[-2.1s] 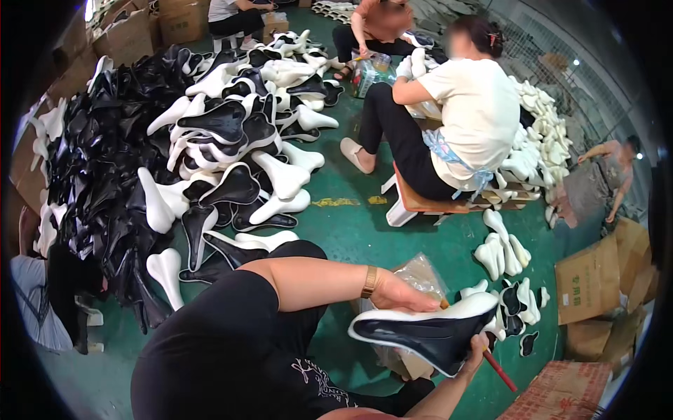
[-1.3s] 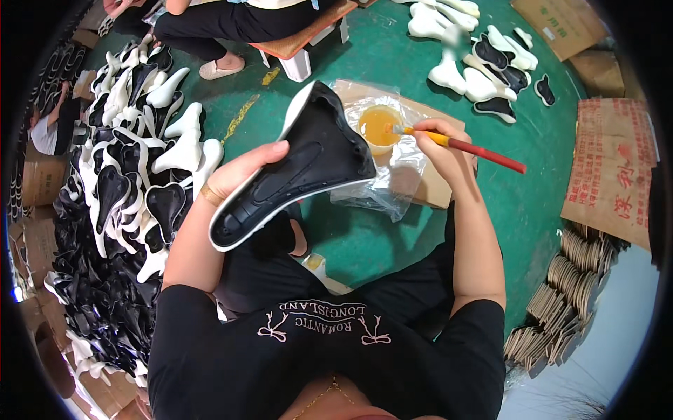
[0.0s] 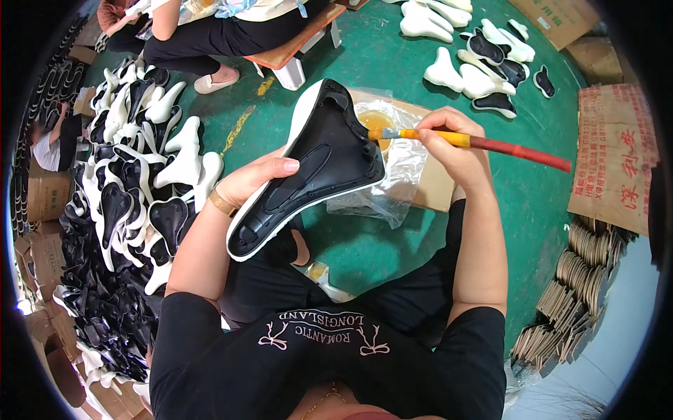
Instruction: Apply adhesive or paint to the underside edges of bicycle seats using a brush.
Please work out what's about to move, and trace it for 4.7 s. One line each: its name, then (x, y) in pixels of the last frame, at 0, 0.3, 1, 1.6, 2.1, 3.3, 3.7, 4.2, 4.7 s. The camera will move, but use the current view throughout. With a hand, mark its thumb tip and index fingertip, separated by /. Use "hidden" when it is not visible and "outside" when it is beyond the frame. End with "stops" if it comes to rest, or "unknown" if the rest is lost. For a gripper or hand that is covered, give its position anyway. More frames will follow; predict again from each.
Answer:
red and yellow handled paintbrush: (467, 141) (467, 141) (456, 137) (456, 141) (476, 135) (451, 133) (459, 143) (419, 190) (437, 169)
white foam bicycle seat with black underside: (313, 163) (316, 157) (294, 129) (300, 132) (311, 135) (317, 128) (325, 125) (331, 122) (331, 119)
left hand: (298, 165)/(319, 152) (310, 183)/(320, 132) (287, 151)/(290, 114) (295, 150)/(291, 115) (301, 172)/(300, 121) (323, 166)/(305, 109) (333, 170)/(319, 109) (329, 124)/(327, 102) (325, 115)/(330, 97)
right hand: (423, 135)/(422, 134) (421, 140)/(421, 142) (416, 128)/(420, 121) (417, 132)/(418, 125) (444, 120)/(444, 116) (407, 128)/(407, 122) (410, 135)/(410, 131) (373, 189)/(370, 184) (393, 153)/(394, 146)

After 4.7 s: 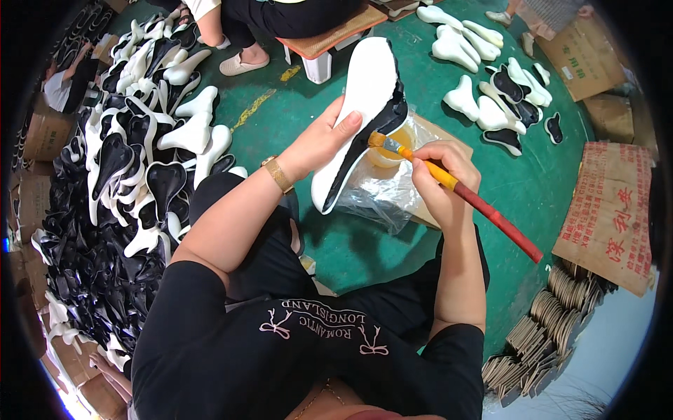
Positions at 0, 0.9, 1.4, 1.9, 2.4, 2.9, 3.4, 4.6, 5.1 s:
red and yellow handled paintbrush: (454, 185) (458, 175) (457, 162) (474, 161) (483, 158) (472, 164) (464, 149) (447, 211) (451, 193)
white foam bicycle seat with black underside: (363, 118) (334, 91) (266, 129) (290, 148) (319, 182) (339, 184) (330, 165) (324, 140) (308, 126)
left hand: (361, 112)/(365, 97) (333, 105)/(319, 70) (257, 109)/(285, 84) (315, 137)/(334, 124) (346, 159)/(364, 133) (349, 166)/(367, 139) (347, 145)/(363, 117) (344, 111)/(354, 85) (325, 97)/(326, 74)
right hand: (417, 162)/(420, 156) (425, 161)/(425, 156) (425, 150)/(427, 146) (440, 143)/(441, 139) (447, 141)/(444, 143) (439, 155)/(438, 155) (427, 140)/(428, 137) (399, 209)/(401, 203) (411, 188)/(413, 178)

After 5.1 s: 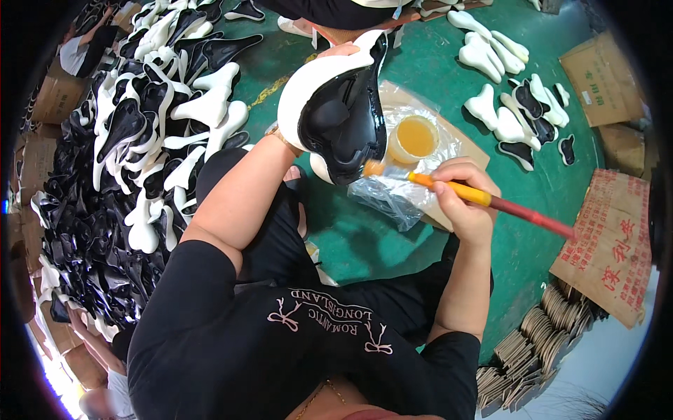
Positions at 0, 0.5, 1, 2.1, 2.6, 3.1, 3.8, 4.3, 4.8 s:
red and yellow handled paintbrush: (473, 195) (477, 167) (471, 167) (521, 200) (534, 219) (517, 182) (499, 179) (533, 238) (553, 206)
white foam bicycle seat with black underside: (336, 110) (328, 41) (368, 111) (381, 100) (481, 128) stops
white foam bicycle seat with black underside: hidden hidden hidden hidden hidden (217, 207) (217, 207) (198, 194) (109, 81)
left hand: (358, 83)/(361, 61) (317, 89)/(309, 53) (335, 114)/(349, 85) (332, 117)/(335, 84) (478, 101)/(482, 86) (202, 185)/(197, 183) (228, 200)/(226, 189) (203, 189)/(210, 190) (140, 86)/(164, 54)
right hand: (435, 185)/(438, 176) (446, 154)/(449, 151) (440, 152)/(443, 145) (494, 176)/(499, 175) (507, 193)/(513, 191) (496, 166)/(498, 162) (467, 159)/(472, 156) (503, 206)/(507, 198) (548, 182)/(551, 171)

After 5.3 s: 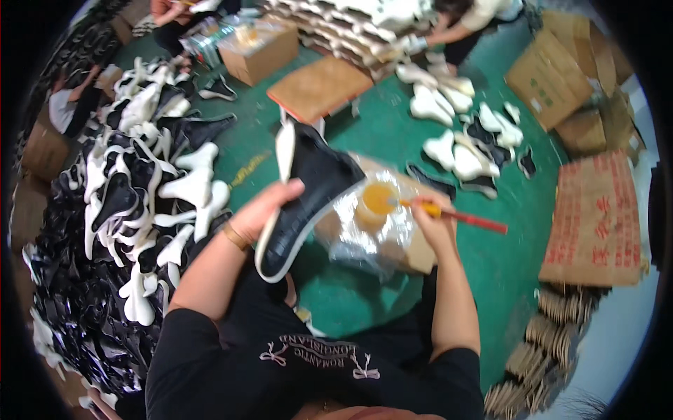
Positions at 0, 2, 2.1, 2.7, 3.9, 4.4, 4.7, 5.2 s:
red and yellow handled paintbrush: (446, 213) (453, 208) (452, 208) (452, 220) (471, 213) (469, 212) (472, 213) (457, 221)
white foam bicycle seat with black underside: (307, 191) (333, 223) (334, 222) (333, 226) (329, 199) (325, 205) (328, 204) (341, 207)
left hand: (298, 182)/(316, 201) (323, 212)/(335, 226) (323, 212)/(336, 226) (329, 219)/(341, 222) (312, 194)/(332, 194) (318, 201)/(333, 186) (314, 208)/(328, 187) (326, 232)/(331, 191)
right hand: (413, 204)/(416, 200) (421, 197)/(421, 195) (424, 197)/(424, 194) (417, 213)/(419, 210) (452, 200)/(451, 197) (453, 200)/(454, 197) (454, 200)/(455, 196) (423, 210)/(425, 207)

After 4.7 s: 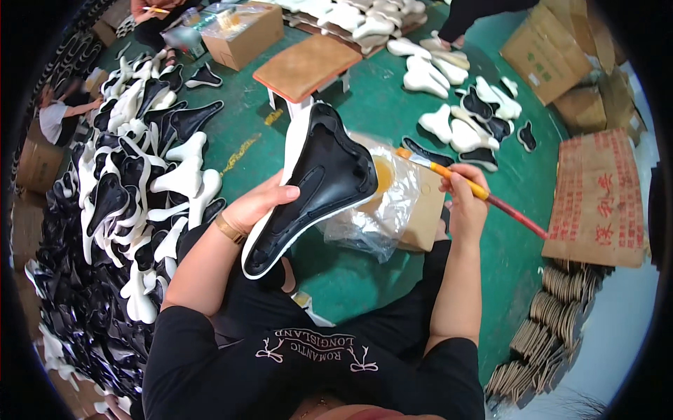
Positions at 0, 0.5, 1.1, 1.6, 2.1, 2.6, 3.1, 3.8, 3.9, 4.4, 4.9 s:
red and yellow handled paintbrush: (473, 188) (457, 196) (450, 183) (447, 182) (441, 178) (439, 169) (426, 165) (462, 189) (462, 191) (443, 206) (414, 241)
white foam bicycle seat with black underside: (313, 184) (325, 187) (327, 178) (327, 171) (343, 167) (324, 154) (308, 148) (323, 157) (326, 157) (346, 164) (340, 164)
left hand: (300, 189)/(316, 166) (315, 214)/(320, 170) (323, 207)/(317, 158) (326, 207)/(319, 154) (349, 209)/(346, 143) (339, 165)/(326, 142) (318, 142)/(321, 130) (337, 160)/(336, 155) (320, 150)/(331, 152) (339, 161)/(337, 140) (327, 148)/(338, 145)
right hand: (453, 174)/(454, 170) (420, 185)/(422, 182) (417, 177)/(418, 173) (417, 176)/(417, 173) (424, 171)/(422, 179) (441, 165)/(438, 165) (432, 163)/(434, 160) (445, 177)/(444, 170) (441, 180)/(442, 174) (401, 202)/(401, 196) (377, 238)/(372, 231)

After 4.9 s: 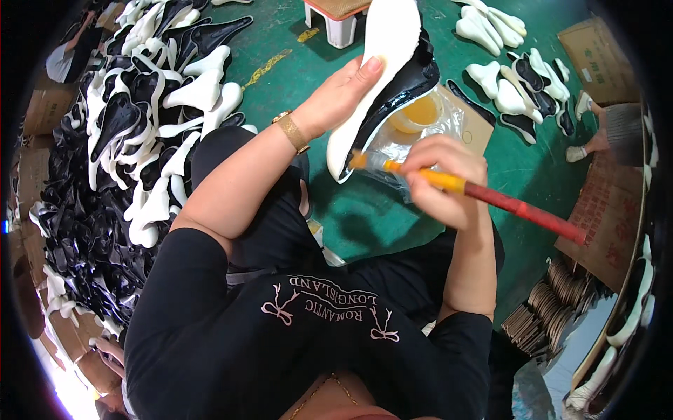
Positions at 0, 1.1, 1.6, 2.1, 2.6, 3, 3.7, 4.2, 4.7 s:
red and yellow handled paintbrush: (463, 187) (519, 146) (501, 132) (496, 144) (506, 137) (504, 132) (475, 126) (510, 139) (503, 152)
white foam bicycle seat with black underside: (387, 82) (342, 34) (311, 49) (328, 54) (332, 109) (328, 123) (347, 123) (362, 124) (363, 104)
left hand: (378, 59)/(386, 63) (364, 78)/(350, 42) (362, 94)/(356, 96) (383, 106)/(375, 75) (363, 105)/(381, 82) (373, 102)/(390, 84) (370, 98)/(387, 72) (400, 105)/(414, 85) (379, 83)/(392, 70)
right hand: (420, 173)/(417, 163) (495, 121)/(492, 117) (466, 110)/(465, 108) (462, 117)/(465, 114) (472, 113)/(470, 112) (479, 113)/(475, 113) (448, 113)/(449, 109) (474, 121)/(474, 118) (482, 147)/(480, 141)

